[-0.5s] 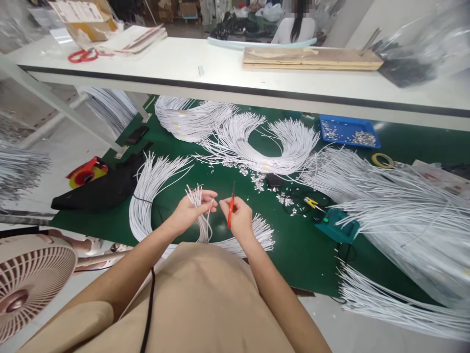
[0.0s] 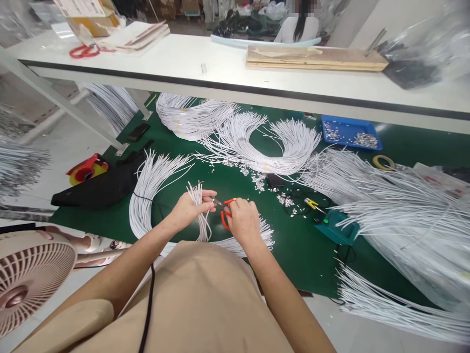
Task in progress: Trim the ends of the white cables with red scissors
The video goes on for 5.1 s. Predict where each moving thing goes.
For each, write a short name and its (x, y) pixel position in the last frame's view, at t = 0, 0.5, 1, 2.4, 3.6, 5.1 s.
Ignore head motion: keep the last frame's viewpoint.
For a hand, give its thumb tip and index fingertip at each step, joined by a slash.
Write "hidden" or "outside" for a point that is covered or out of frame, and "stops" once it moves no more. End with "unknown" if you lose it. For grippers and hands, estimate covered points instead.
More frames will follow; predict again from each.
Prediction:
red-handled scissors: (225, 210) (230, 209) (226, 209) (230, 207) (238, 197) (233, 202)
left hand: (215, 204)/(216, 194) (213, 202)/(215, 193) (213, 202)/(213, 195) (215, 201)/(217, 194) (215, 197)/(217, 192) (220, 207)/(216, 206)
right hand: (228, 208)/(230, 210) (224, 206)/(227, 210) (228, 207)/(229, 208) (225, 202)/(224, 207) (225, 190)/(229, 191) (218, 200)/(220, 200)

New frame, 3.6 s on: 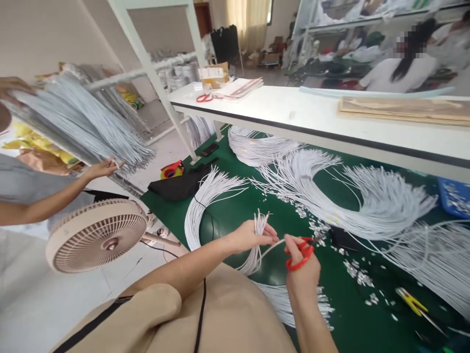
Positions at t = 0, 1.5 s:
small bunch of white cables: (258, 240) (262, 251)
left hand: (277, 241)/(278, 235) (282, 255)/(274, 250)
right hand: (288, 236)/(289, 237) (278, 245)/(278, 245)

